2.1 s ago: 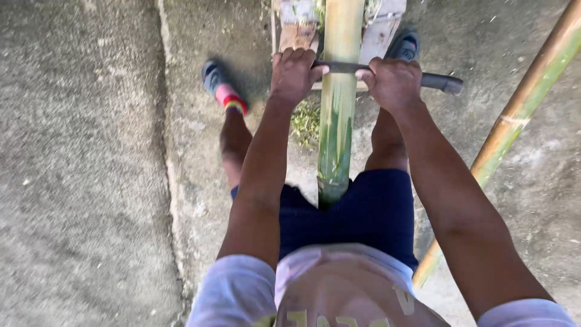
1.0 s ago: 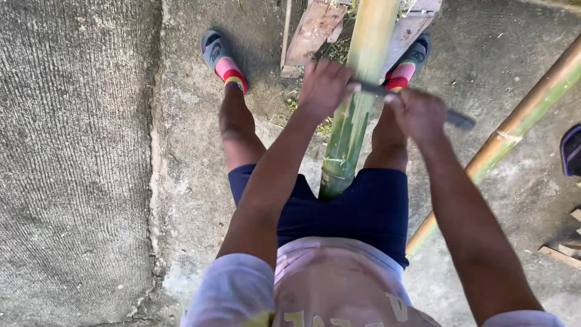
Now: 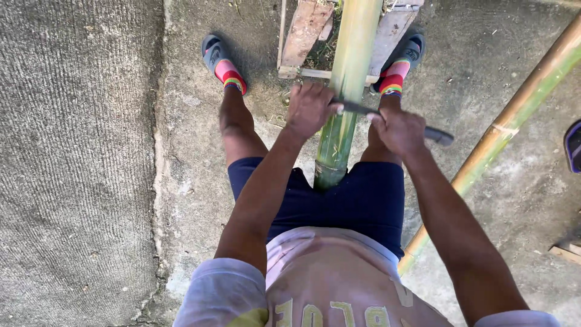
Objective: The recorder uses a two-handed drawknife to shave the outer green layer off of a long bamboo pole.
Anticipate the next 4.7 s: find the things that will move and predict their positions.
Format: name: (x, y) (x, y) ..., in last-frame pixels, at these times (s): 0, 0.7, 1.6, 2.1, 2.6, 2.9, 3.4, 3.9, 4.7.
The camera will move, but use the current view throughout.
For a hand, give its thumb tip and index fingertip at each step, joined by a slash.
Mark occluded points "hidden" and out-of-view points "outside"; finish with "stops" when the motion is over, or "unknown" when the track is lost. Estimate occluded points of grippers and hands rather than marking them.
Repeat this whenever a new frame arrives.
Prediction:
long dark knife used as a drawknife: (365, 111) (356, 150) (349, 112) (354, 98) (370, 33) (362, 73) (346, 146) (355, 101) (356, 103)
left hand: (344, 108)/(332, 99) (329, 148)/(316, 141) (327, 111)/(312, 104) (333, 97)/(317, 89) unknown
right hand: (369, 119)/(383, 122) (357, 156)/(370, 159) (349, 117)/(366, 123) (355, 105)/(373, 111) (376, 45)/(391, 48) (364, 79)/(379, 84) (348, 152)/(361, 155) (354, 108)/(370, 112) (360, 112)/(374, 117)

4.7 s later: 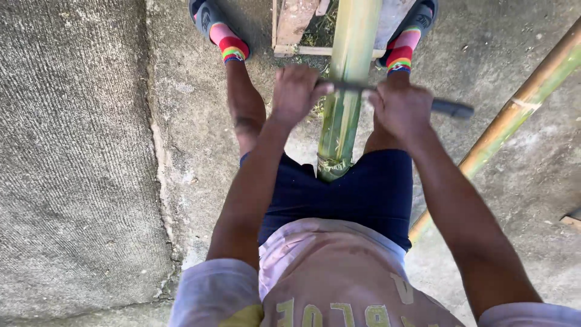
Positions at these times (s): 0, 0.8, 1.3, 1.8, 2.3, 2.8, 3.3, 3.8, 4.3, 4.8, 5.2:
long dark knife used as a drawknife: (360, 89) (354, 148) (359, 101) (350, 154) (352, 125) (348, 125) (359, 83) (350, 126) (358, 75) (355, 68) (348, 106)
left hand: (332, 90)/(315, 85) (327, 147)/(314, 141) (334, 98)/(318, 87) (324, 146)/(311, 139) (325, 125)/(309, 117) (323, 123)/(309, 116) (337, 84)/(320, 73) (327, 127)/(311, 121) (332, 71)/(316, 70) (330, 64)/(314, 59) (324, 105)/(308, 103)
right hand: (366, 99)/(382, 103) (358, 151)/(375, 153) (362, 104)/(380, 106) (356, 152)/(369, 155) (353, 128)/(372, 133) (351, 126)/(368, 129) (363, 90)/(379, 95) (353, 131)/(368, 134) (359, 84)/(375, 90) (355, 72)/(374, 75) (347, 111)/(365, 114)

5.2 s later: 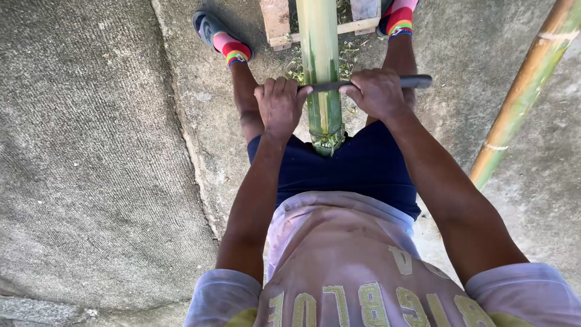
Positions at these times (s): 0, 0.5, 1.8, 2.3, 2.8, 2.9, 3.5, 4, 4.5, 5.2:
long dark knife used as a drawknife: (338, 85) (343, 120) (353, 128) (351, 1) outside (347, 7) (342, 90) (339, 88) (343, 117) outside
left hand: (311, 88)/(296, 90) (317, 121)/(303, 123) (328, 129)/(315, 128) (326, 2)/outside outside (322, 4)/outside (319, 95)/(302, 92) (311, 95)/(294, 98) (318, 124)/(303, 121) (321, 4)/outside
right hand: (339, 90)/(360, 90) (349, 121)/(364, 120) (358, 132)/(374, 131) (358, 9)/(379, 14) outside (352, 17)/(371, 19) (348, 96)/(362, 95) (348, 95)/(361, 96) (351, 122)/(365, 122) (366, 11)/(388, 7)

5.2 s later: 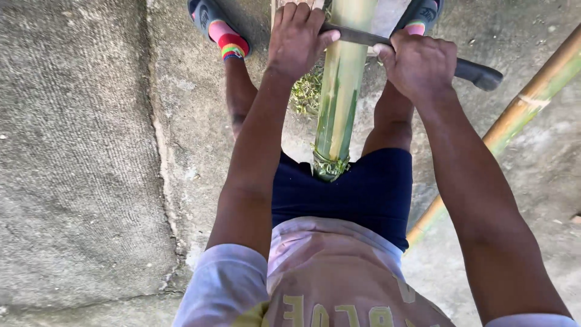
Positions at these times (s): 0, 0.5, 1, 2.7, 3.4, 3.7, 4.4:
long dark knife used as a drawknife: (370, 39) (380, 40) (381, 35) (379, 38) (368, 116) (367, 161) (371, 53)
left hand: (340, 36)/(318, 20) (355, 37)/(338, 22) (355, 31)/(342, 21) unknown
right hand: (380, 52)/(400, 53) (396, 53)/(416, 57) (400, 45)/(421, 49) (398, 48)/(420, 46) (379, 123)/(403, 128) (372, 165)/(394, 168) (393, 65)/(416, 64)

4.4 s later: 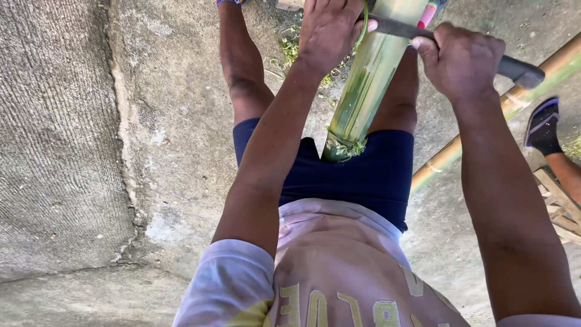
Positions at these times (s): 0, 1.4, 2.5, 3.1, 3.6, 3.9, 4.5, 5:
long dark knife used as a drawknife: (409, 32) (389, 76) (399, 45) (385, 68) (380, 58) (349, 140) (391, 64) (361, 132)
left hand: (373, 26)/(360, 9) (349, 70)/(344, 60) (366, 37)/(358, 19) (357, 58)/(347, 41) (342, 54)/(336, 43) (315, 126)/(313, 115) (368, 59)/(352, 40) (335, 124)/(323, 112)
right hand: (423, 50)/(442, 55) (394, 91)/(414, 102) (410, 60)/(429, 67) (391, 78)/(413, 87) (385, 75)/(405, 80) (359, 140)/(373, 143) (400, 77)/(419, 85) (368, 138)/(383, 138)

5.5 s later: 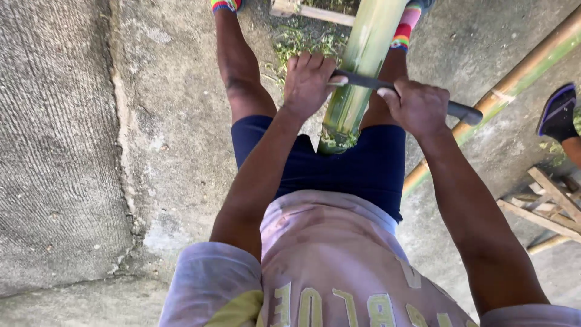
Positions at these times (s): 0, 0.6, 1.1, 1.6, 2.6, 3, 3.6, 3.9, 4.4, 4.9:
long dark knife used as a drawknife: (372, 84) (364, 98) (377, 81) (374, 75) (350, 115) (364, 72) (349, 115) (359, 74) (343, 116) (368, 46)
left hand: (346, 81)/(333, 69) (339, 96)/(326, 85) (351, 79)/(339, 65) (347, 73)/(334, 59) (324, 108)/(312, 101) (338, 70)/(322, 61) (321, 111)/(309, 103) (332, 70)/(316, 56) (317, 111)/(303, 103) (341, 42)/(328, 28)
right hand: (381, 90)/(401, 95) (371, 109)/(389, 114) (385, 88)/(406, 97) (382, 79)/(404, 85) (361, 122)/(376, 126) (369, 83)/(388, 87) (354, 120)/(366, 122) (360, 83)/(374, 86) (345, 119)/(357, 122) (369, 57)/(381, 61)

